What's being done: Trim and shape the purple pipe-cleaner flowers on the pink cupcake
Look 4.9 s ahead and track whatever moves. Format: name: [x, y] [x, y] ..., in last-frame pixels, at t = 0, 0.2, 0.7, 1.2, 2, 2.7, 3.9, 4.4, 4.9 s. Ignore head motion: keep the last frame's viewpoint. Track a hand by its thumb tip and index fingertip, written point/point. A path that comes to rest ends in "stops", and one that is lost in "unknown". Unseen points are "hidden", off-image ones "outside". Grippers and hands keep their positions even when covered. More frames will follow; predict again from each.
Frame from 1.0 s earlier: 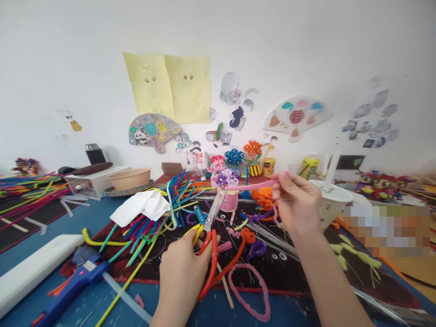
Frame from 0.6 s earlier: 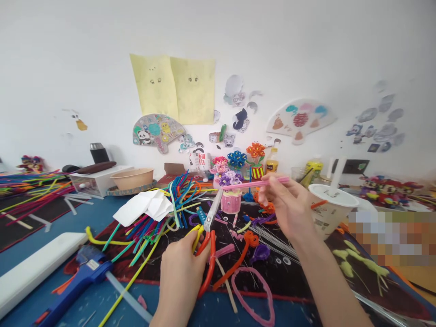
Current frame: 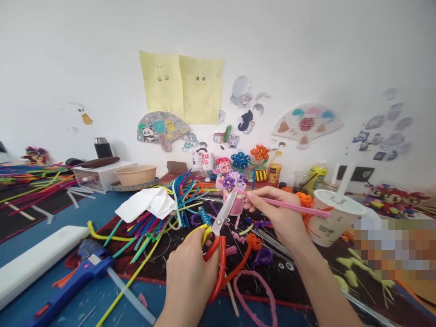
red and yellow handled scissors: [215, 235] [216, 235] [220, 246] [224, 243] [228, 245] [196, 254] hidden [176, 250] [176, 250]
pink pipe cleaner bunch: [283, 204] [284, 206] [273, 191] [271, 182] [277, 181] [267, 192] [257, 200] [257, 201] [264, 195]
left hand: [211, 243]/[210, 243] [211, 243]/[210, 242] [216, 254]/[219, 271] [225, 247]/[215, 272] [221, 253]/[220, 272] [188, 268]/[183, 267] unknown
right hand: [248, 196]/[248, 199] [245, 198]/[246, 202] [247, 193]/[248, 202] [248, 187]/[253, 202] [255, 185]/[260, 204] [251, 190]/[260, 212] [237, 207]/[245, 222] [238, 208]/[247, 223] [241, 206]/[245, 219]

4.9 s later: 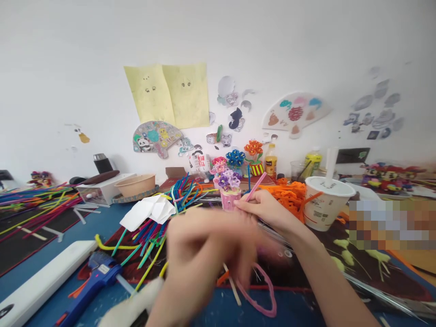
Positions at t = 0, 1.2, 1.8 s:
left hand: [229, 203]/[237, 209] [233, 211]/[231, 225] [232, 210]/[233, 210]
right hand: [233, 203]/[240, 215] [240, 188]/[245, 203] [239, 182]/[239, 199]

